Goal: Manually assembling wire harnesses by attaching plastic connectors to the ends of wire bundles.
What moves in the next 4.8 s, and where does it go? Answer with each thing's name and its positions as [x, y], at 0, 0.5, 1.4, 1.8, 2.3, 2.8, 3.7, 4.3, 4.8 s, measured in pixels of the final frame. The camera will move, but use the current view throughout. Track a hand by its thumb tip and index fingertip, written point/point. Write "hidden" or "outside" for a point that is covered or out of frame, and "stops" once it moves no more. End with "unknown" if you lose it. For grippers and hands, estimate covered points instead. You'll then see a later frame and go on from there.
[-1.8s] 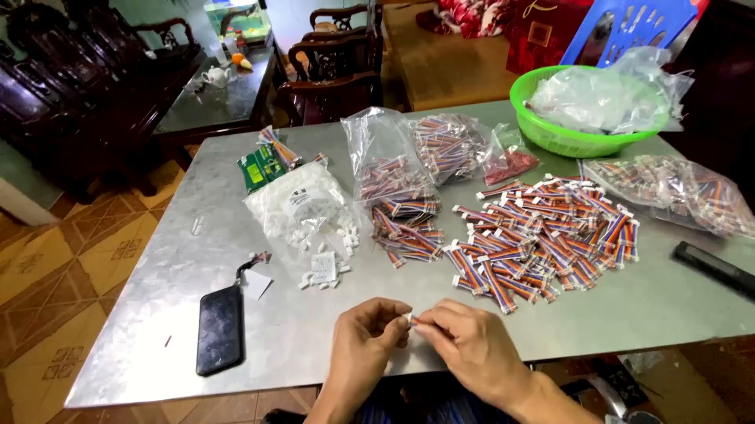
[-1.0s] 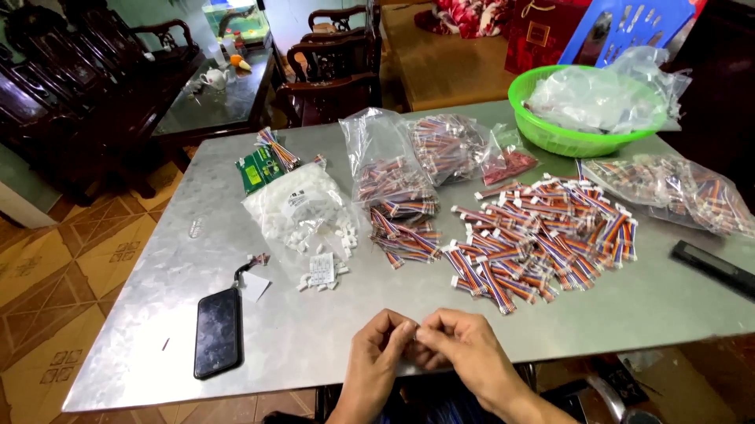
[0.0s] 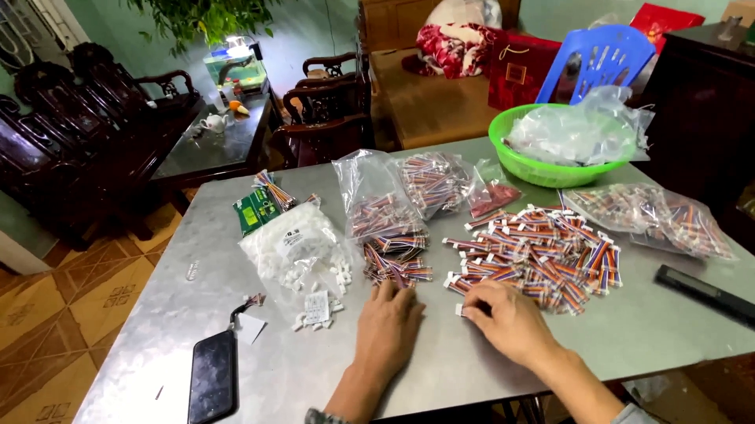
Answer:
multicolored wire bundle: [477, 312] [480, 307] [485, 325] stops
multicolored wire bundle: hidden [369, 295] [422, 365] [425, 407] [421, 355] stops
left hand: [422, 306]/[414, 300] [368, 308]/[367, 291] [423, 390]/[400, 369] [413, 370]/[410, 374] [400, 350]/[390, 340] [317, 299]/[318, 297] [335, 339]/[341, 312] [361, 335]/[356, 335] [394, 347]/[405, 349]
right hand: [466, 310]/[467, 310] [462, 306]/[467, 304] [410, 354]/[421, 364] [407, 383]/[411, 397] [420, 360]/[416, 364] [420, 361]/[423, 373] [419, 362]/[423, 373] [422, 360]/[425, 370] [416, 356]/[419, 367]

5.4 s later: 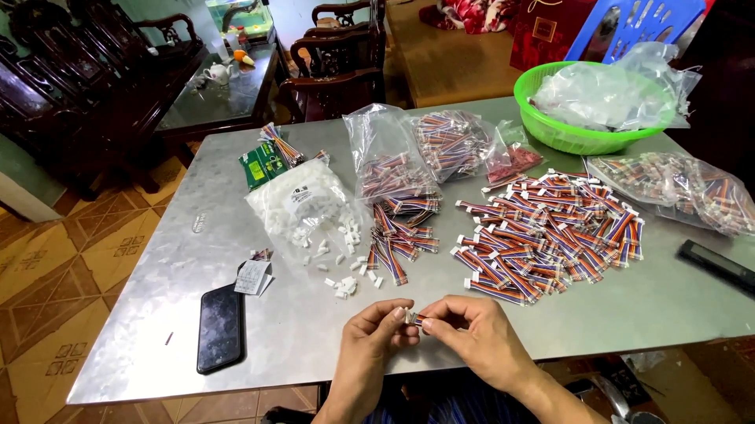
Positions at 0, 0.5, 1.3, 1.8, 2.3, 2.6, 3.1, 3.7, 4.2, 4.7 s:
multicolored wire bundle: [423, 320] [425, 323] [427, 330] [427, 332] [424, 328] [423, 327] [423, 332] [432, 315] [491, 271] hidden
small white plastic connector: [409, 316] [413, 320] [419, 329] [420, 330] [414, 325] [416, 322] [418, 328] [428, 308] [474, 279] hidden
left hand: [404, 312]/[412, 303] [409, 314]/[417, 309] [415, 327]/[421, 321] [415, 329]/[424, 325] [410, 323]/[416, 320] [411, 318]/[418, 330] [414, 321]/[415, 335] [422, 311]/[424, 315] [375, 258]/[376, 271] [418, 306]/[420, 313]
right hand: [425, 323]/[421, 332] [424, 324]/[423, 336] [424, 330]/[425, 343] [424, 333]/[425, 344] [418, 335]/[418, 336] [418, 330]/[417, 346] [421, 331]/[424, 340] [431, 319]/[433, 329] [477, 273]/[482, 264] [414, 303]/[412, 300]

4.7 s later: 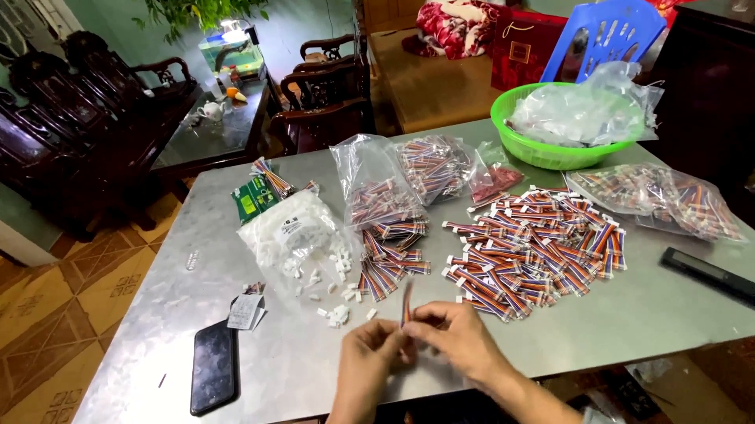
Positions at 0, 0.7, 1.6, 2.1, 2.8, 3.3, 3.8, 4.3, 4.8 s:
multicolored wire bundle: [407, 306] [417, 362] [434, 398] [422, 330] [413, 340] [412, 344] [416, 351] stops
small white plastic connector: hidden [368, 314] [368, 314] [368, 314] [397, 336] [399, 341] [405, 348] stops
left hand: [410, 331]/[413, 338] [406, 367]/[411, 363] [417, 356]/[408, 365] [395, 327]/[377, 310] [393, 334]/[395, 328] [397, 336]/[402, 332] [404, 353]/[408, 341] [404, 354]/[410, 346] [405, 350]/[410, 347]
right hand: [405, 327]/[404, 324] [404, 348]/[417, 359] [410, 371]/[419, 386] [420, 333]/[420, 343] [412, 344]/[410, 350] [412, 346]/[410, 356] [419, 354]/[422, 368] [416, 356]/[421, 368] [412, 354]/[415, 364]

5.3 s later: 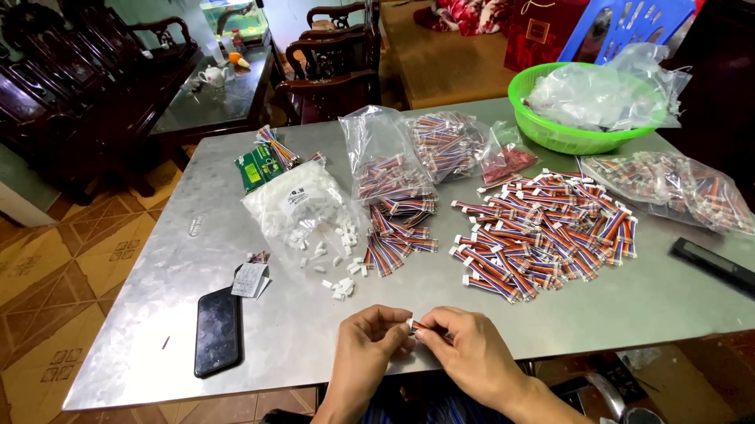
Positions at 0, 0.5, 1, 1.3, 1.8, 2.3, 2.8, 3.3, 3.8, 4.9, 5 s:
multicolored wire bundle: [420, 326] [419, 329] [415, 335] [418, 326] [482, 273] [478, 279] hidden hidden hidden hidden hidden
multicolored wire bundle: hidden hidden hidden hidden [380, 262] [377, 267] [398, 282] [407, 298] [424, 324] [442, 367] [441, 366]
small white plastic connector: [410, 323] [414, 323] [412, 330] [414, 320] [468, 278] [462, 269] hidden hidden hidden hidden hidden
left hand: [409, 325]/[412, 321] [413, 324]/[416, 338] [411, 325]/[407, 340] [409, 318]/[410, 333] [391, 285]/[387, 281] [363, 278]/[372, 272] [384, 294]/[380, 279] [409, 324]/[395, 309] [429, 350]/[407, 317] [419, 327]/[412, 332] [420, 327]/[414, 331]
right hand: [418, 332]/[416, 341] [416, 332]/[416, 344] [414, 332]/[416, 345] [413, 329]/[417, 343] [469, 276]/[472, 273] [459, 283]/[466, 271] [413, 280]/[409, 257] [400, 315]/[405, 324] [414, 321]/[425, 334] [417, 342]/[431, 357] [417, 345]/[422, 358]

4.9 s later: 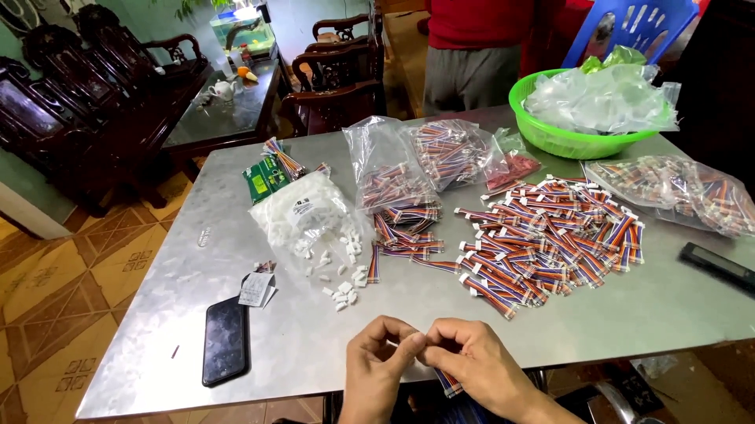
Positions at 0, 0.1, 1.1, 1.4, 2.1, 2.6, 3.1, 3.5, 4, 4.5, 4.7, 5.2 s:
multicolored wire bundle: [445, 377] [445, 375] [429, 328] [429, 331] [426, 327] [423, 329] [423, 336] [427, 343] [423, 334] [423, 333] [423, 331] [417, 329]
small white plastic connector: hidden hidden hidden hidden [408, 320] [412, 326] [415, 334] [419, 341] [415, 334] [413, 331] [412, 329] [409, 327]
left hand: [422, 336]/[415, 341] [423, 336]/[417, 340] [350, 313]/[335, 307] [342, 311]/[338, 316] [410, 322]/[411, 319] [409, 323]/[417, 316] [412, 329]/[419, 326] [415, 340]/[422, 331] [414, 333]/[420, 330] [412, 329]/[419, 327] stops
right hand: [420, 351]/[434, 366] [420, 354]/[425, 368] [427, 329]/[426, 343] [426, 332]/[430, 345] [427, 330]/[422, 340] [425, 331]/[420, 341] [424, 336]/[426, 351] [427, 343]/[430, 355] [425, 335]/[425, 342] [420, 340]/[423, 348] [419, 337]/[422, 345] [419, 333]/[420, 335]

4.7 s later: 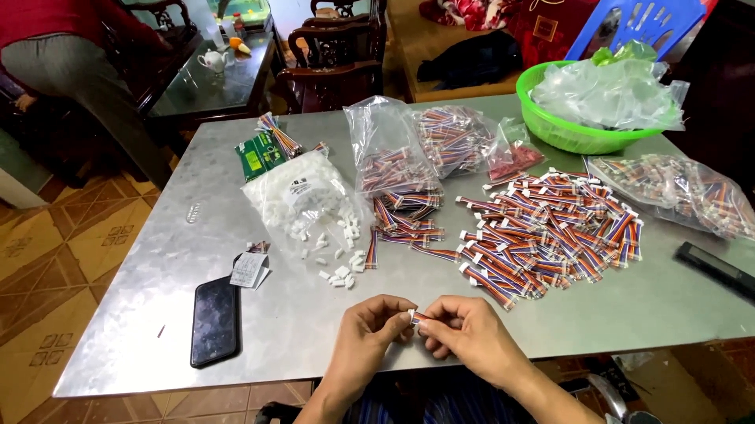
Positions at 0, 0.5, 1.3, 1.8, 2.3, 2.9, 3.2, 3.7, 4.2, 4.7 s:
multicolored wire bundle: [423, 318] [419, 316] [422, 317] [478, 282] [502, 272] [506, 303] stops
multicolored wire bundle: [434, 251] [434, 251] [434, 251] [437, 253] [411, 272] [425, 300] [432, 318] [429, 361] [444, 362] [435, 303]
small white plastic connector: [412, 316] [409, 313] [414, 312] [458, 276] [479, 266] [469, 284] [469, 284] [469, 284] [469, 284] hidden
left hand: [411, 314]/[417, 313] [408, 311]/[414, 311] [407, 306]/[409, 321] [452, 277]/[454, 247] [398, 300]/[408, 297] [423, 322]/[410, 295] [431, 345]/[415, 303] [424, 328]/[420, 332] [428, 325]/[426, 327] [387, 307]/[369, 287]
right hand: [418, 324]/[421, 332] [420, 320]/[419, 322] [411, 321]/[415, 331] [458, 285]/[461, 292] [481, 275]/[490, 285] [417, 318]/[421, 325] [425, 314]/[431, 322] [418, 336]/[428, 350] [422, 334]/[438, 350] [434, 307]/[430, 313]

